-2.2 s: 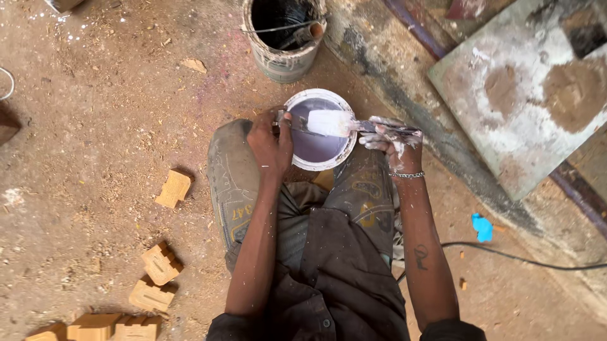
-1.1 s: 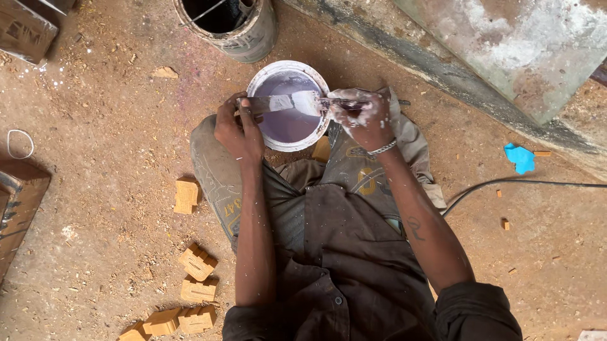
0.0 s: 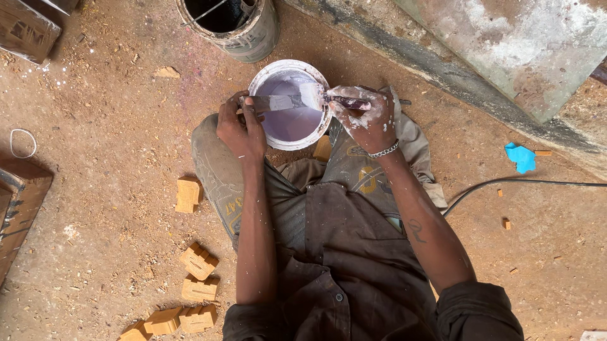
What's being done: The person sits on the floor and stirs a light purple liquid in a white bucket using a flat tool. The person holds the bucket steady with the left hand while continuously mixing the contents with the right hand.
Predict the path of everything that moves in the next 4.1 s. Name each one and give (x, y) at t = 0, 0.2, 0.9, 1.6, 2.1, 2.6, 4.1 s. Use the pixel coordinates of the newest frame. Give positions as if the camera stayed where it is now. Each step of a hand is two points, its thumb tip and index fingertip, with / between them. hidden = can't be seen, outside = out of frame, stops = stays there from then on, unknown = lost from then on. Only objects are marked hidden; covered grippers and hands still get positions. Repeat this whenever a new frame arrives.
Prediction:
white paint bucket: (289, 105) (289, 105) (289, 105) (271, 114) (270, 118) (269, 119) (272, 124)
paintbrush with dark handle: (332, 99) (337, 100) (349, 111) (338, 120) (327, 151) (368, 104) (441, 54)
flat metal scraper: (271, 102) (270, 102) (249, 113) (223, 124) (221, 127) (224, 126) (260, 121)
left hand: (246, 96)/(247, 92) (245, 98)/(245, 94) (223, 105)/(220, 99) (204, 115)/(201, 110) (203, 119)/(199, 117) (205, 122)/(200, 121) (204, 87)/(228, 90)
right hand: (333, 109)/(342, 95) (341, 110)/(347, 95) (347, 130)/(353, 114) (323, 142)/(322, 128) (327, 185)/(311, 174) (364, 126)/(361, 118) (271, 143)/(263, 132)

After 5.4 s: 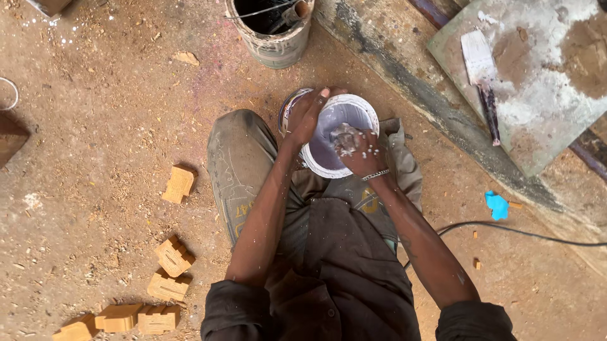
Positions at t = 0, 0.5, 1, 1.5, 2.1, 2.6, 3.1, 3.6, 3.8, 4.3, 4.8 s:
white paint bucket: (339, 135) (344, 134) (345, 131) (356, 140) (359, 149) (357, 142) (351, 138) (345, 139) (345, 139) (348, 139) (353, 134)
flat metal scraper: (339, 135) (344, 130) (364, 126) (375, 151) (363, 148) (340, 144) (352, 130) (345, 141) (342, 141) (347, 139) (348, 132)
left hand: (324, 91)/(340, 92) (323, 86)/(342, 92) (330, 85)/(339, 88) (348, 83)/(354, 90) (349, 84)/(362, 105) (352, 77)/(362, 101) (342, 70)/(353, 95) (336, 67)/(348, 92) (336, 66)/(349, 91) (338, 70)/(349, 93) (345, 67)/(355, 90)
right hand: (332, 146)/(334, 133) (344, 148)/(346, 129) (368, 134)/(369, 131) (396, 181)/(397, 162) (366, 155)/(359, 159) (342, 157)/(338, 161) (354, 149)/(360, 152) (351, 168)/(365, 149) (352, 166)/(362, 145) (354, 147)/(350, 153) (358, 153)/(359, 155)

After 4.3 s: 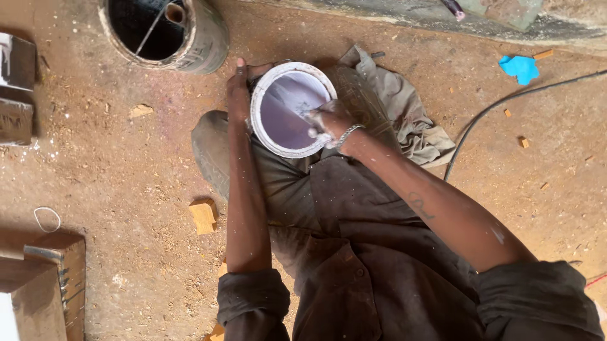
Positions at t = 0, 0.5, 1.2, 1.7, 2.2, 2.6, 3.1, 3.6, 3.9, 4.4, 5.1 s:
flat metal scraper: (298, 107) (298, 99) (297, 100) (291, 97) (293, 98) (296, 88) (296, 100) (292, 107) (288, 102) stops
left hand: (239, 56)/(269, 66) (244, 48)/(273, 60) (243, 49)/(273, 60) (241, 52)/(273, 64) (239, 55)/(272, 67) (252, 46)/(280, 61) (257, 50)/(280, 64) (252, 48)/(279, 66) (244, 52)/(271, 68) (244, 54)/(277, 68) (242, 55)/(272, 72)
right hand: (308, 111)/(310, 118) (317, 113)/(321, 113) (313, 113)/(316, 111) (315, 113)/(314, 107) (306, 106)/(314, 107) (313, 112)/(315, 104) (312, 130)/(315, 112) (293, 129)/(299, 139) (311, 127)/(301, 109) (305, 113)/(306, 103) (296, 116)/(300, 113)

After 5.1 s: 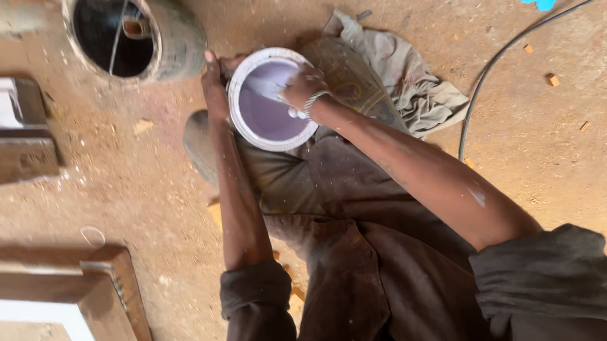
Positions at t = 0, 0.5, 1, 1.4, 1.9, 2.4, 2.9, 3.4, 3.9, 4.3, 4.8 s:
white paint bucket: (274, 99) (272, 94) (272, 94) (273, 92) (274, 94) (274, 90) (272, 91) (274, 91) stops
left hand: (207, 50)/(245, 60) (202, 46)/(240, 55) (204, 47)/(243, 54) (201, 45)/(240, 55) (204, 49)/(244, 56) (203, 45)/(242, 53) (201, 47)/(242, 52) (205, 43)/(243, 52) (203, 42)/(245, 50) (204, 37)/(245, 47) (218, 23)/(254, 40)
right hand: (283, 99)/(287, 95) (293, 109)/(295, 108) (281, 85)/(286, 77) (285, 106)/(289, 104) (286, 89)/(292, 79) (290, 110)/(297, 104) (283, 83)/(286, 82) (292, 101)/(293, 98) (288, 96)/(292, 98) (293, 95)/(297, 95) (292, 100)/(296, 102)

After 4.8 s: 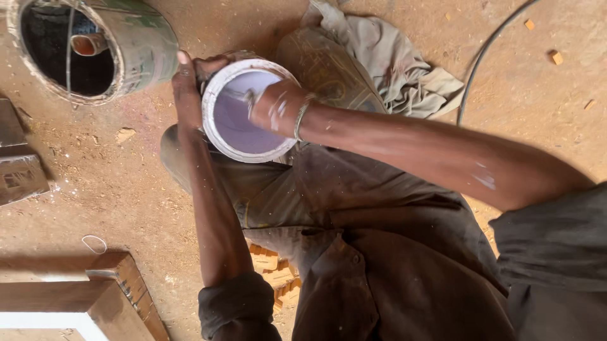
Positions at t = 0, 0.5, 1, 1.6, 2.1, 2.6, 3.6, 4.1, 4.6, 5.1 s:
white paint bucket: (252, 111) (252, 112) (252, 108) (253, 112) (246, 114) (251, 115) (249, 136) (248, 139) (251, 148) (258, 162)
flat metal scraper: (242, 96) (244, 101) (242, 100) (241, 105) (235, 106) (243, 113) (258, 121) (252, 123) (258, 133) (264, 146)
left hand: (177, 53)/(222, 61) (180, 49)/(228, 64) (190, 39)/(233, 59) (189, 44)/(235, 62) (175, 45)/(224, 61) (178, 50)/(227, 64) (182, 101)/(212, 89) (186, 105)/(215, 97) (206, 112)/(212, 99) (218, 121)/(219, 130)
right hand: (272, 115)/(277, 117) (266, 104)/(264, 96) (280, 108)/(279, 103) (261, 110)/(261, 103) (266, 119)/(261, 114) (273, 125)/(271, 120) (271, 125)/(270, 131) (276, 148)/(280, 146) (280, 146)/(277, 139) (281, 157)/(273, 146)

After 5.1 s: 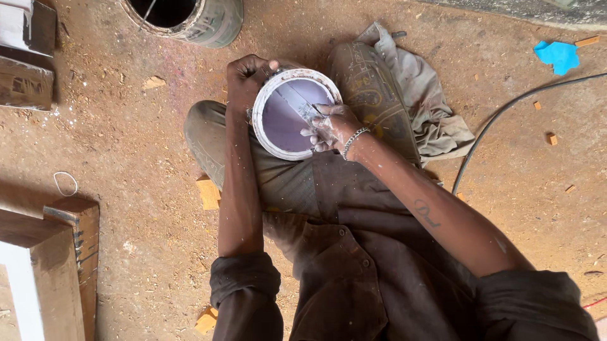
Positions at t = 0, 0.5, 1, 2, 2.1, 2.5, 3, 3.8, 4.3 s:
white paint bucket: (297, 115) (300, 104) (298, 95) (297, 93) (295, 91) (292, 94) (293, 95) (293, 92) (294, 88)
flat metal scraper: (303, 107) (295, 98) (295, 91) (290, 85) stops
left hand: (278, 60)/(275, 70) (272, 53)/(268, 67) (272, 47)/(268, 59) (269, 44)/(267, 54) stops
right hand: (316, 122)/(309, 112) (311, 103)/(314, 99) (310, 117)/(305, 104) (302, 118)/(311, 111) (296, 104)/(306, 105) (300, 84)/(298, 95) (299, 95)/(308, 111) (313, 108)/(295, 92) (302, 94)/(304, 88)

